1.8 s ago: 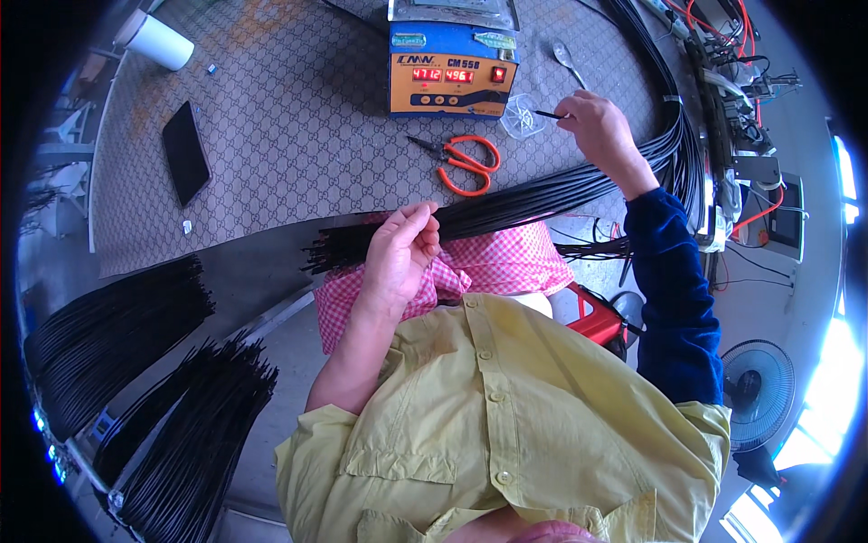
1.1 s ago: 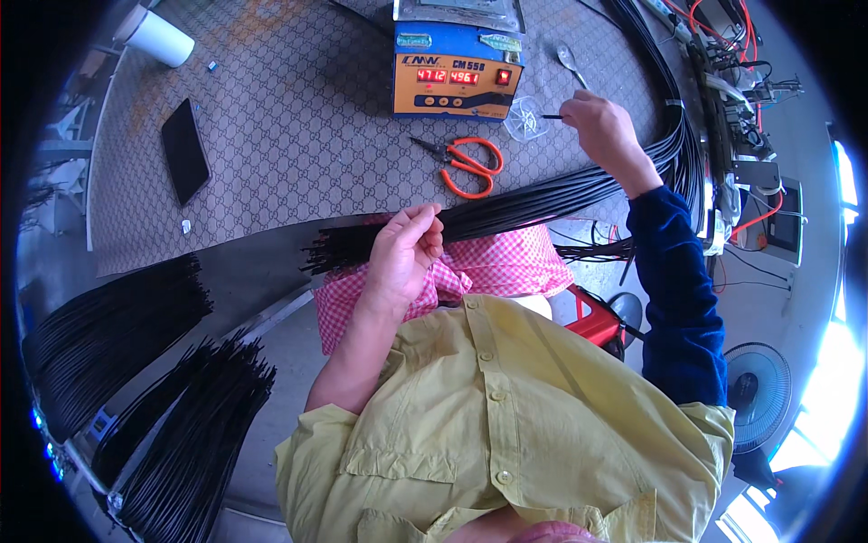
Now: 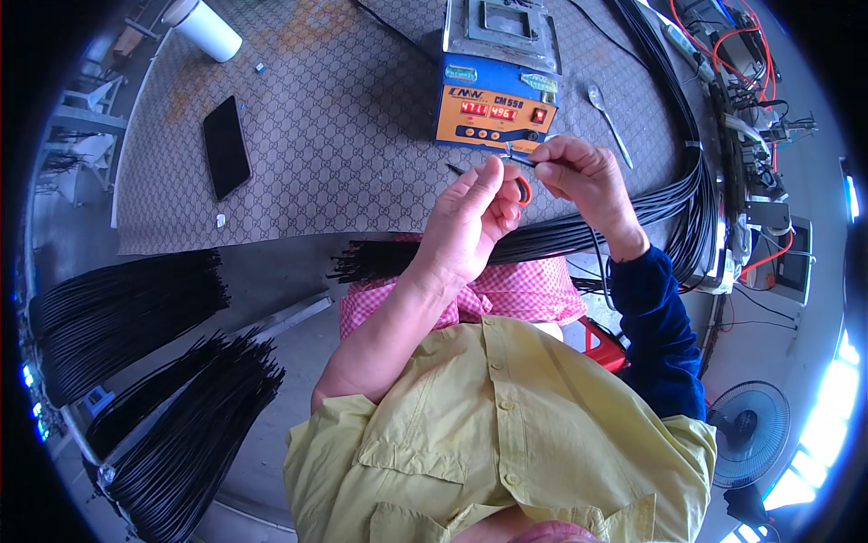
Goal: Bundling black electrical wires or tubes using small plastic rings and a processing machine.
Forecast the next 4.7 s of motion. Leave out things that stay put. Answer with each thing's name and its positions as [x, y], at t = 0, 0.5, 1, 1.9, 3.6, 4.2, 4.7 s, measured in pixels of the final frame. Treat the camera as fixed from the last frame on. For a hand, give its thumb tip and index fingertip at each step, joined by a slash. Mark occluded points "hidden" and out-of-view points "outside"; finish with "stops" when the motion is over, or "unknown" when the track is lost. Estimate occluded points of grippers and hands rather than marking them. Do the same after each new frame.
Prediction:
black cable with stripped end: [523, 160] [550, 55] [529, 26] [526, 23] [532, 30] [530, 26] [525, 26]
left hand: [485, 157]/[516, 171] [455, 175]/[474, 188] [433, 194]/[454, 215] stops
right hand: [540, 170]/[534, 159] [573, 58]/[569, 53] [547, 20]/[542, 19] [544, 19]/[537, 15] [543, 29]/[545, 28] [545, 21]/[544, 21] [542, 19]/[542, 19]

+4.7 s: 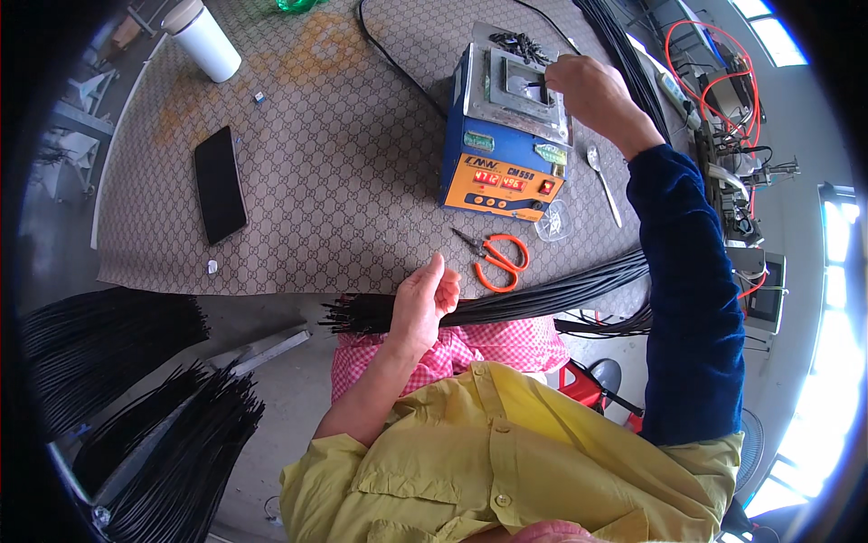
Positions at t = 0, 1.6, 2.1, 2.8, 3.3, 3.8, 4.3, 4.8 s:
black cable with stripped end: [540, 84] [536, 204] [523, 216] [523, 216] [521, 212] [548, 106] [539, 98] [541, 97]
left hand: [435, 256]/[452, 276] [497, 217]/[501, 209] [499, 208]/[508, 201] [496, 209]/[507, 202] [495, 208]/[504, 203] [485, 217]/[488, 210] [473, 221]/[476, 216] [473, 223]/[476, 216]
right hand: [558, 79]/[557, 79] [550, 209]/[539, 211] [535, 220]/[528, 219] [533, 225]/[530, 219] [530, 222]/[531, 218] [560, 120]/[560, 113] [550, 106]/[553, 100] [554, 103]/[553, 98]

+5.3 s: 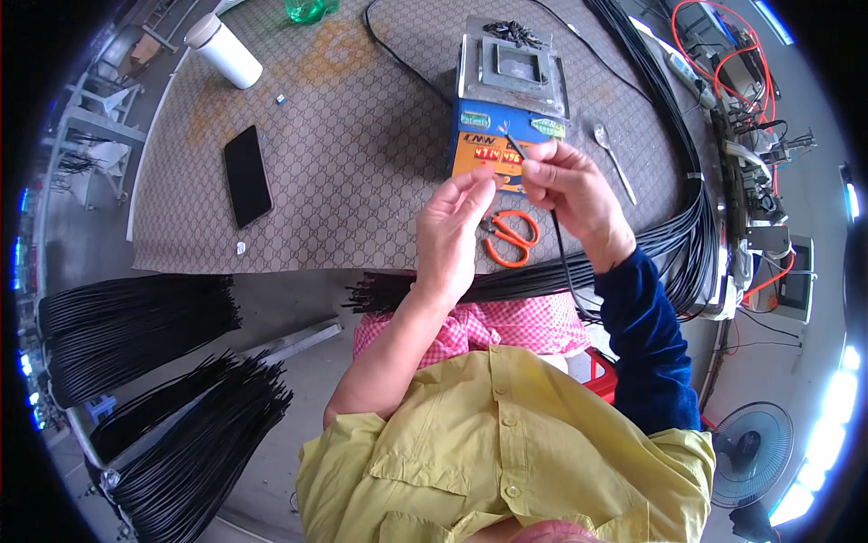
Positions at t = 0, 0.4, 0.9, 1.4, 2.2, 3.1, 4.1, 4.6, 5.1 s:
black cable with stripped end: [518, 148] [500, 234] [480, 260] [472, 275] stops
orange-handled scissors: [506, 233] [506, 233] [494, 228] [531, 254] [513, 263] stops
left hand: [484, 183]/[490, 170] [474, 198]/[481, 188] [453, 212]/[465, 198] [456, 218]/[462, 211] [452, 219]/[456, 213] [457, 220]/[457, 215] [454, 222]/[456, 218] stops
right hand: [531, 161]/[531, 156] [504, 212]/[505, 213] [505, 231]/[503, 210] [505, 256]/[496, 250] [484, 264]/[493, 278] [481, 263]/[485, 269] [473, 262]/[486, 256] [486, 271]/[488, 266] [476, 272]/[481, 270]

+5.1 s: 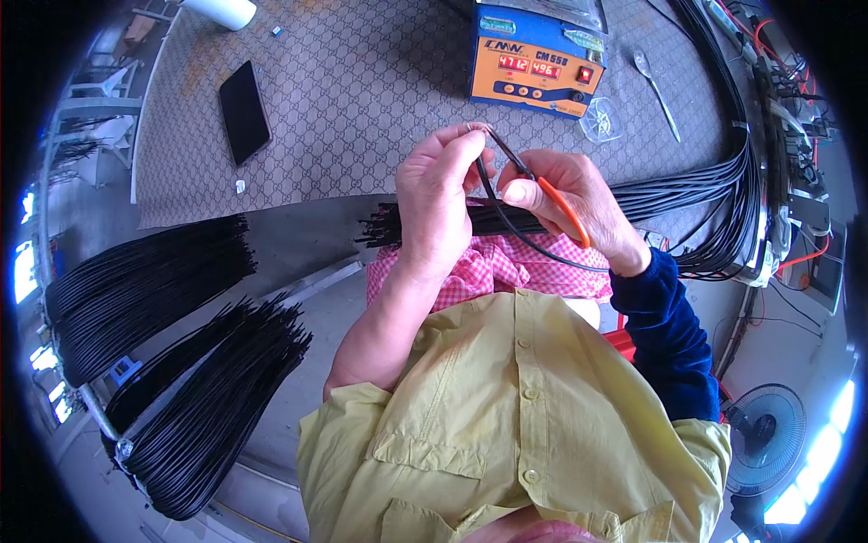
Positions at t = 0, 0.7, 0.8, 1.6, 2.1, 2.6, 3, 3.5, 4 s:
black cable with stripped end: [492, 198] [492, 198] [492, 197] [492, 198] [495, 192] [516, 173] [577, 193] [615, 227] [624, 231]
orange-handled scissors: [544, 186] [544, 182] [545, 183] [542, 180] [523, 156] [544, 150] stops
left hand: [470, 133]/[479, 126] [470, 133]/[480, 125] [470, 132]/[480, 124] [471, 133]/[478, 126] [466, 135]/[474, 129] [479, 135]/[499, 143] [541, 147]/[571, 165] [588, 180]/[614, 196] [603, 193]/[625, 202]
right hand: [504, 193]/[510, 194] [503, 184]/[512, 195] [505, 184]/[513, 194] [505, 179]/[514, 200] [524, 160]/[530, 151] [520, 196]/[520, 189] [574, 213]/[574, 208] [613, 245]/[610, 243] [620, 246]/[624, 244]

